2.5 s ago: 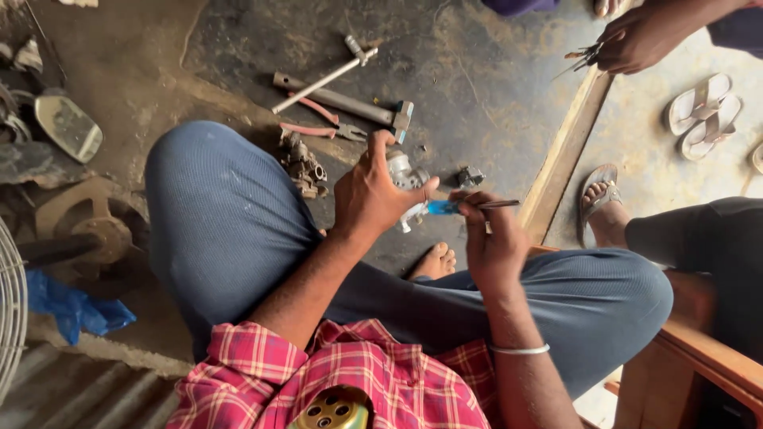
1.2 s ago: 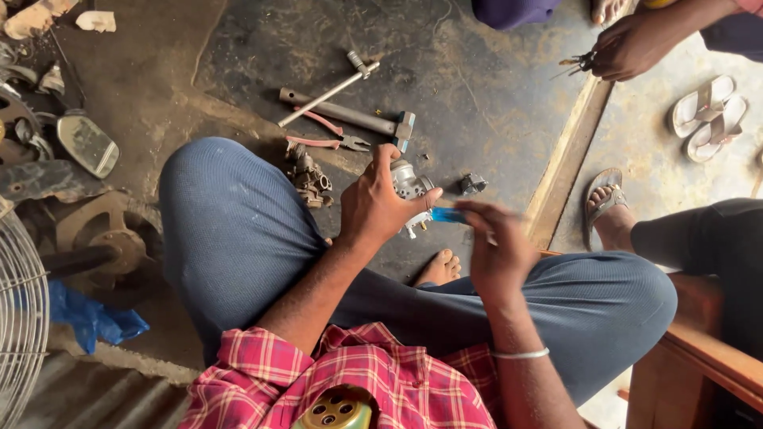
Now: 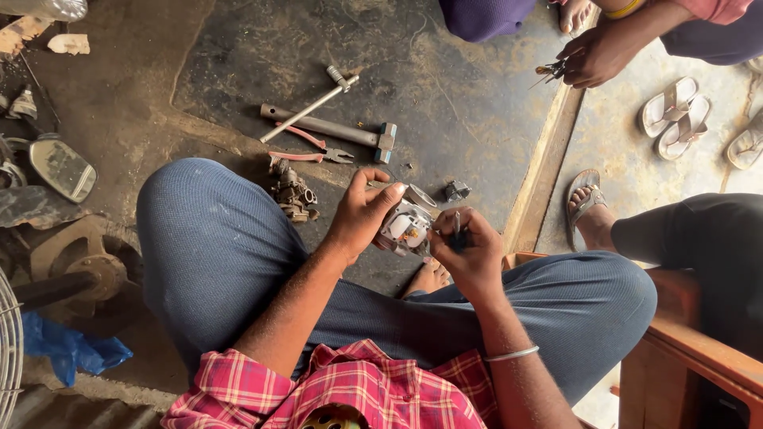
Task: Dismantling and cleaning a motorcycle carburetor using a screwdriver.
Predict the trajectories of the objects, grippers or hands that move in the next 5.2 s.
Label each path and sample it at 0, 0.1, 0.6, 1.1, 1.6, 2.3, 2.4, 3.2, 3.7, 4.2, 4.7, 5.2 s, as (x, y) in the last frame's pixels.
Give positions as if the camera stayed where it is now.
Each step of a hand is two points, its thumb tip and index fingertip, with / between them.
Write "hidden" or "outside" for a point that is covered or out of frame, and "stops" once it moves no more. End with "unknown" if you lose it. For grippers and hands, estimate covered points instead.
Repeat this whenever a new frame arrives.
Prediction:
silver metal carburetor: (407, 223) (410, 221) (411, 219) (391, 211) (390, 207) (401, 217) (401, 220) (395, 196) (389, 190) (392, 194) (403, 195) (406, 193)
blue screwdriver handle: (458, 241) (460, 239) (512, 246) (592, 256) outside (491, 278) (468, 274) (481, 248) (507, 231) (541, 195) (495, 207) (488, 202)
steel screwdriver shaft: (458, 222) (460, 221) (507, 255) (666, 228) (536, 219) (434, 212) (442, 208) (463, 178) (480, 189) (484, 202) (430, 224) (434, 219)
left hand: (400, 188)/(384, 178) (399, 188)/(390, 178) (414, 205)/(403, 177) (402, 206)/(379, 177) (400, 207)/(377, 178) (419, 219)/(383, 167) (416, 209)/(382, 163) (379, 176)/(386, 165) (383, 173)/(378, 159) (386, 176)/(382, 163) (400, 182)/(390, 162) (397, 183)/(388, 162)
right hand: (430, 235)/(447, 230) (432, 233)/(442, 222) (497, 228)/(496, 217) (604, 218)/(612, 216) (596, 270)/(624, 234) (407, 237)/(413, 213) (411, 233)/(417, 220) (472, 209)/(469, 186) (501, 197)/(479, 185) (506, 207)/(495, 195) (441, 216)/(439, 218) (440, 213)/(435, 214)

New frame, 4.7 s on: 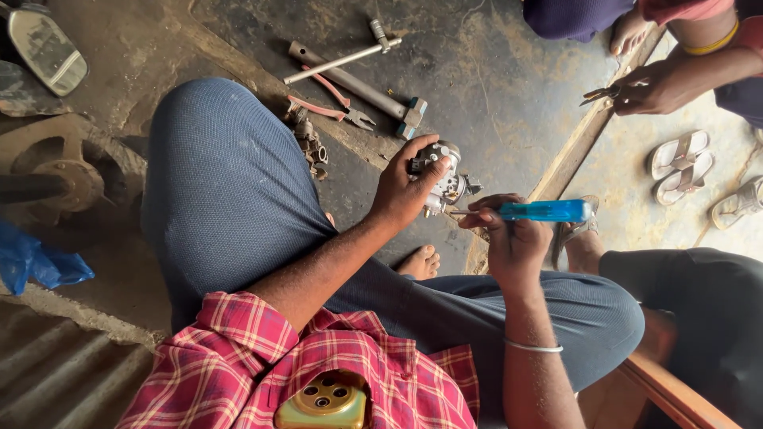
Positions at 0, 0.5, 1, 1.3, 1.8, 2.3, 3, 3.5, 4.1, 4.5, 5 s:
silver metal carburetor: (442, 176) (445, 175) (443, 175) (443, 174) (442, 175) (442, 179) (441, 178) (440, 177) (441, 189) (441, 198) (446, 187)
blue screwdriver handle: (546, 211) (535, 205) (541, 203) (542, 203) (539, 202) (532, 199) (521, 187) (511, 186) (504, 136) (518, 135) (606, 161)
steel screwdriver shaft: (472, 212) (473, 209) (471, 209) (469, 209) (468, 210) (466, 212) (468, 203) (463, 203) (466, 195) (473, 196) (514, 202)
left hand: (446, 162)/(436, 138) (440, 162)/(434, 138) (447, 161)/(439, 138) (447, 160)/(437, 138) (446, 161)/(437, 138) (447, 165)/(439, 142) (445, 161)/(438, 142) (442, 160)/(437, 142) (449, 161)/(445, 156) (451, 162)/(448, 169) (443, 154)/(445, 158)
right hand: (487, 207)/(482, 208) (481, 203)/(475, 204) (481, 202)/(478, 206) (481, 203)/(477, 203) (478, 204)/(476, 204) (474, 207)/(470, 207) (467, 204)/(469, 198) (466, 204)/(465, 195) (457, 194)/(465, 186) (466, 194)/(467, 188) (508, 198)/(510, 195)

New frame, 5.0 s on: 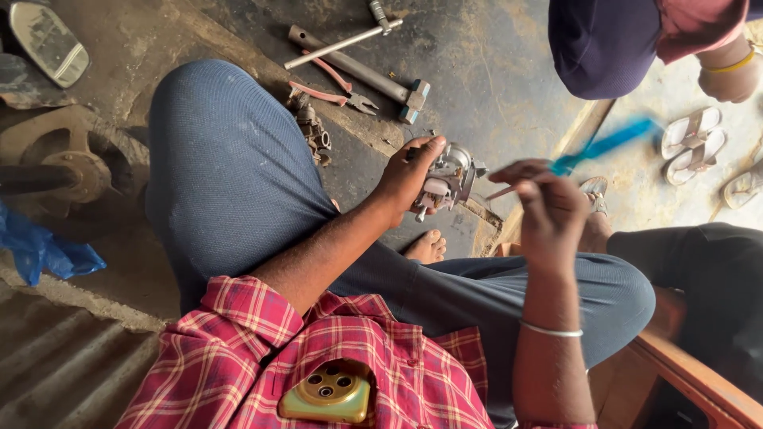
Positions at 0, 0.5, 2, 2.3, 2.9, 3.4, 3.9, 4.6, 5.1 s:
silver metal carburetor: (446, 175) (452, 157) (454, 138) (453, 138) (454, 141) (454, 142) (447, 142) (448, 119) (415, 103)
blue screwdriver handle: (608, 143) (549, 147) (540, 201) (533, 203) (528, 206) (526, 206) (544, 149) (481, 163) (423, 171)
steel screwdriver shaft: (515, 187) (511, 211) hidden hidden hidden hidden (502, 213) hidden hidden
left hand: (442, 141)/(445, 146) (441, 137)/(443, 122) (453, 159)/(454, 139) (453, 158)/(452, 140) (455, 160)/(455, 144) (455, 161)/(456, 144) (456, 165)/(433, 113) (427, 143)/(448, 123) (407, 122)/(418, 109)
right hand: (508, 184)/(511, 180) (516, 183)/(520, 165) (467, 185)/(505, 195) (465, 186)/(497, 196) (467, 185)/(494, 194) (467, 186)/(496, 194) (517, 177)/(528, 155) (492, 182)/(482, 172) (434, 195)/(426, 211)

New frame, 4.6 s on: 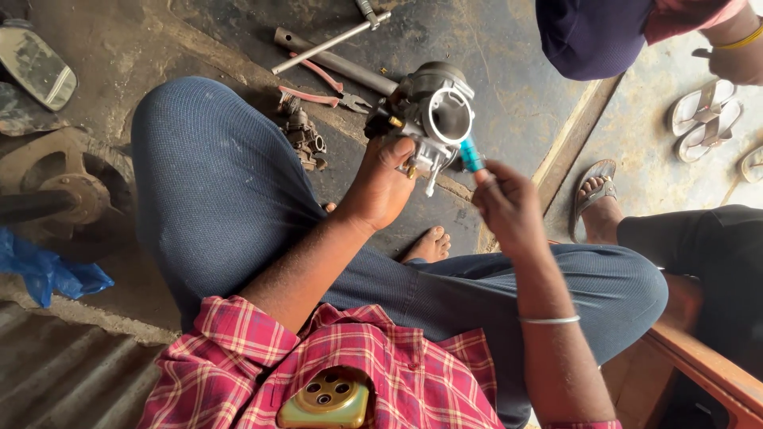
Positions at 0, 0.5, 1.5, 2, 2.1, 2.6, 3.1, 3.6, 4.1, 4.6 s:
silver metal carburetor: (427, 114) (394, 100) (434, 121) (440, 127) (441, 127) (440, 126) (441, 126) (435, 125) (439, 128) (442, 128)
blue screwdriver handle: (470, 155) (409, 168) hidden hidden hidden hidden hidden hidden hidden (422, 194)
steel screwdriver shaft: hidden hidden (578, 220) (556, 183) (551, 179) (543, 178) (541, 181) (533, 184) (571, 171) (506, 175)
left hand: (406, 142)/(429, 118) (387, 121)/(398, 106) (456, 162)/(414, 82) (466, 166)/(428, 89) (466, 166)/(427, 89) (466, 166)/(427, 89) (467, 166)/(428, 89) (464, 165)/(419, 89) (455, 160)/(419, 92) (447, 151)/(423, 101)
right hand: (481, 174)/(472, 164) (423, 191)/(417, 208) (550, 221)/(546, 202) (530, 177)/(531, 173) (529, 173)/(531, 171) (519, 172)/(523, 169) (512, 174)/(518, 169) (501, 175)/(508, 172) (550, 164)/(551, 161) (484, 176)/(490, 173)

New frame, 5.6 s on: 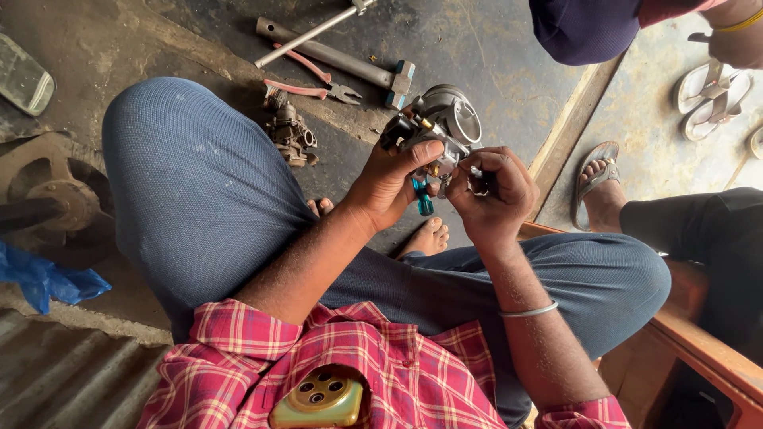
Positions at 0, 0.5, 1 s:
steel screwdriver shaft: (473, 176) (465, 189) (467, 192)

